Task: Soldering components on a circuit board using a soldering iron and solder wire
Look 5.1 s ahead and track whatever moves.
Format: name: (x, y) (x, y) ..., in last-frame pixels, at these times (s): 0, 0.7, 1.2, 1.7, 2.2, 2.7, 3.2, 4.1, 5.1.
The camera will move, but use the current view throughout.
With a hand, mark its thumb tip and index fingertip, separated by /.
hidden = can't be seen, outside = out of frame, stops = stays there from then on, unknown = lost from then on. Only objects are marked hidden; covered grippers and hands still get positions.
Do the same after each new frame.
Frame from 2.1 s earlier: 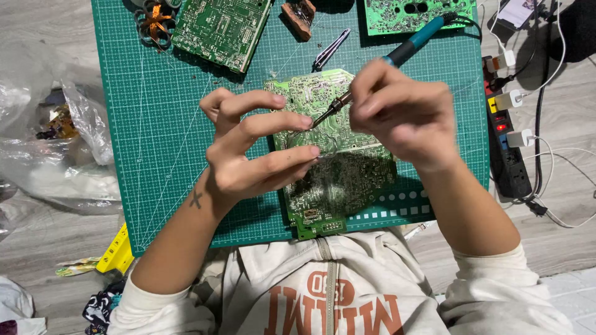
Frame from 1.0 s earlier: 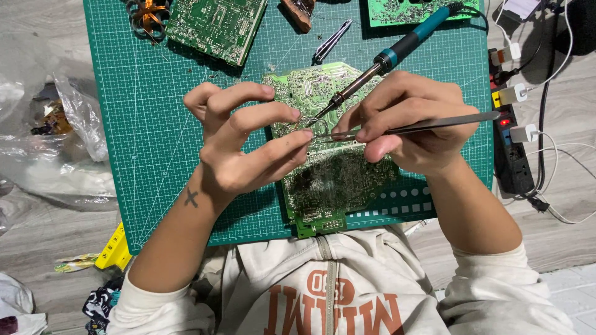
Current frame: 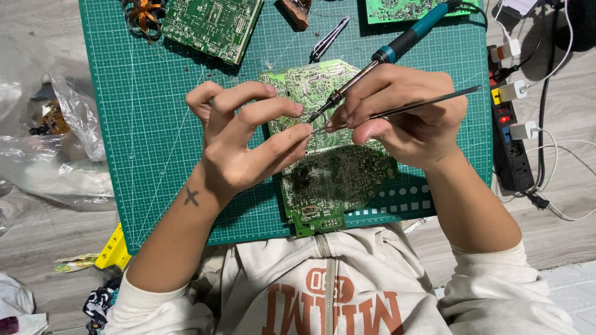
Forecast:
metal tweezers: (400, 110) (406, 114) (401, 115) (383, 145) (408, 79) (375, 86) (336, 113) (445, 81) (373, 88)
thin solder wire: hidden hidden (310, 126) (272, 177) (296, 111) (296, 116) (256, 177) (266, 162) (271, 162)
left hand: (307, 130)/(307, 128) (311, 127)/(314, 121) (310, 123)/(310, 114) (305, 119)/(312, 118) (302, 117)/(307, 110) (301, 122)/(306, 116) (300, 125)/(310, 125) (294, 110)/(302, 105) (301, 113)/(303, 112)
right hand: (356, 136)/(354, 122) (372, 140)/(370, 120) (364, 135)/(365, 121) (336, 156)/(344, 141) (380, 88)/(373, 83) (369, 96)/(348, 90) (349, 130)/(354, 118) (411, 82)/(409, 74) (349, 86)/(343, 93)

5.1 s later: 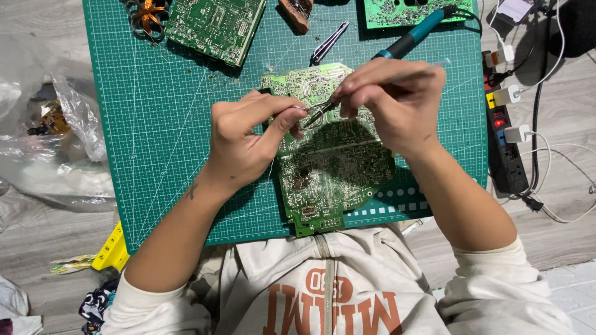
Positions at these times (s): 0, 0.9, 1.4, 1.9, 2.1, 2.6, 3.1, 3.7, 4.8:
metal tweezers: (374, 89) (359, 168) (382, 69) (364, 82) (374, 81) (371, 112) (356, 138) (361, 144) (369, 122)
left hand: (304, 112)/(306, 112) (293, 95)/(305, 117) (298, 107)/(303, 111) (298, 105)/(303, 111) (301, 110)/(305, 113) (297, 104)/(303, 119) (287, 93)/(298, 122) (289, 90)/(297, 119) (289, 94)/(296, 115)
right hand: (351, 86)/(344, 94) (311, 148)/(311, 145) (373, 69)/(349, 72) (355, 80)/(338, 84) (348, 79)/(341, 89) (351, 117)/(348, 113) (319, 128)/(316, 128) (322, 146)/(319, 135) (327, 124)/(333, 115)

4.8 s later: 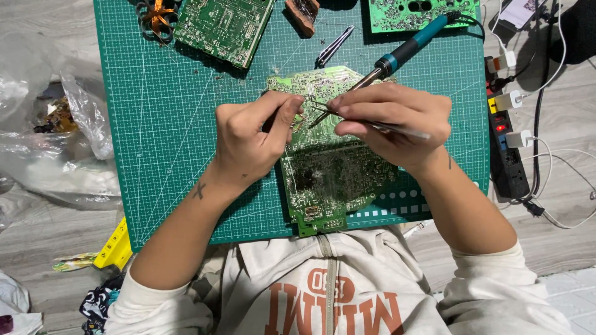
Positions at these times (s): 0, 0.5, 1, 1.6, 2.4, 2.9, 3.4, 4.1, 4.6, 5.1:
metal tweezers: (372, 123) (361, 125) (366, 116) (361, 116) (366, 76) (357, 79) (372, 105) (347, 144) (340, 147) (370, 103)
left hand: (294, 95)/(301, 116) (290, 93)/(299, 113) (286, 86)/(298, 107) (288, 87)/(298, 113) (295, 104)/(302, 115) (295, 105)/(302, 114) (299, 100)/(305, 122) (290, 90)/(290, 123) (281, 79)/(282, 120) (280, 78)/(286, 115)
right hand: (331, 124)/(337, 116) (324, 117)/(325, 119) (328, 119)/(333, 119) (330, 118)/(328, 122) (357, 80)/(347, 74) (352, 80)/(338, 78) (354, 98)/(346, 111) (322, 136)/(311, 146) (320, 145)/(311, 153) (346, 100)/(343, 100)

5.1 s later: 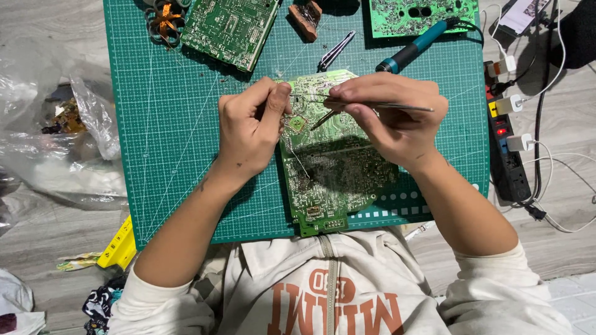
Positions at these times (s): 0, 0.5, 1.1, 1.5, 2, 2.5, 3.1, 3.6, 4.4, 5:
metal tweezers: (371, 105) (364, 109) (342, 143) (337, 147) (362, 99) (358, 98) (375, 99) (346, 140) (336, 139) (363, 98)
thin solder wire: (291, 151) (293, 152) (289, 147) (285, 147) (279, 147) (279, 151) (284, 138) (290, 146) (295, 149) (277, 150)
left hand: (284, 81)/(289, 117) (289, 83)/(294, 116) (290, 95)/(288, 124) (290, 96)/(292, 128) (284, 94)/(278, 124) (282, 101)/(283, 127) (294, 97)/(287, 131) (282, 80)/(285, 124) (287, 85)/(285, 124) (275, 98)/(280, 124)
right hand: (347, 102)/(344, 102) (340, 109)/(336, 113) (319, 138)/(307, 148) (313, 140)/(304, 142) (344, 99)/(336, 99) (343, 98)/(335, 97) (353, 92)/(344, 93) (328, 132)/(313, 140) (325, 131)/(304, 139) (344, 99)/(342, 95)

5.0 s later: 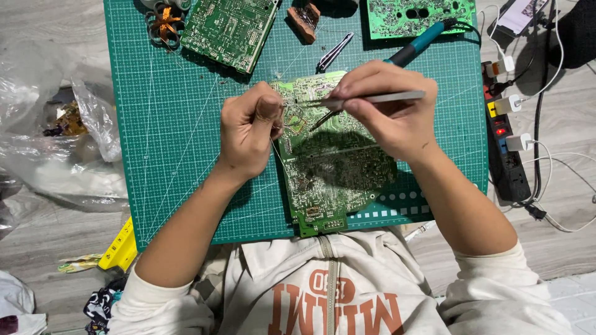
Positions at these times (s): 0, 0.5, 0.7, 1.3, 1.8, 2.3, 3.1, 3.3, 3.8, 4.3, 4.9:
metal tweezers: (361, 100) (353, 108) (352, 109) (357, 134) (346, 135) (349, 122) (376, 76) (369, 81) (371, 84) (369, 87) (376, 81)
thin solder wire: (277, 151) (278, 152) (279, 151) (285, 141) (289, 115) (295, 123) (319, 97) (316, 98) (286, 144) (312, 101) (314, 103)
left hand: (274, 100)/(279, 125) (279, 106)/(286, 126) (282, 105)/(286, 127) (287, 89)/(288, 121) (283, 86)/(297, 111) (297, 102)/(309, 81) (303, 105)/(299, 88) (306, 105)/(301, 90) (299, 102)/(296, 97) (300, 103)/(295, 101) (306, 108)/(301, 111)
right hand: (342, 100)/(341, 97) (332, 109)/(331, 103) (325, 113)/(329, 104) (342, 121)/(335, 133) (331, 125)/(317, 133) (334, 108)/(321, 123) (358, 71)/(356, 72) (359, 82)/(352, 77) (358, 84)/(353, 82) (353, 87)/(348, 85) (354, 78)/(354, 79)

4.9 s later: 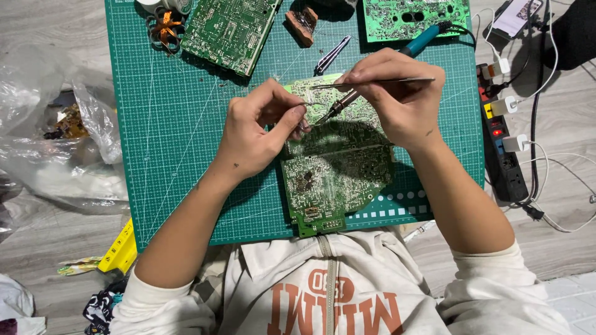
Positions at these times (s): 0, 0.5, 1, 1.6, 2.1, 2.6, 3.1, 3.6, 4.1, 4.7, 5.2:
metal tweezers: (372, 83) (356, 120) (345, 126) (364, 85) (368, 84) (361, 116) (363, 100) (365, 84) (357, 98) (352, 123) (371, 83)
thin solder wire: (312, 104) (307, 99) (306, 98) (311, 96) (310, 100) (308, 99) (308, 93) (306, 101) (314, 109) (310, 98) (319, 140)
left hand: (304, 109)/(299, 112) (298, 104)/(294, 106) (291, 100)/(296, 98) (291, 95)/(291, 94) (296, 101)/(296, 100) (296, 100)/(294, 102) (287, 94)/(291, 89) (294, 99)/(294, 100) (303, 109)/(300, 112) (293, 96)/(295, 94) (299, 102)/(299, 98)
right hand: (351, 80)/(351, 81) (346, 108)/(332, 126) (331, 118)/(318, 128) (346, 87)/(342, 82) (349, 81)/(346, 80) (353, 106)/(341, 119) (346, 121)/(334, 127) (360, 83)/(350, 80) (356, 99)/(355, 102) (330, 113)/(327, 127) (337, 93)/(322, 83)

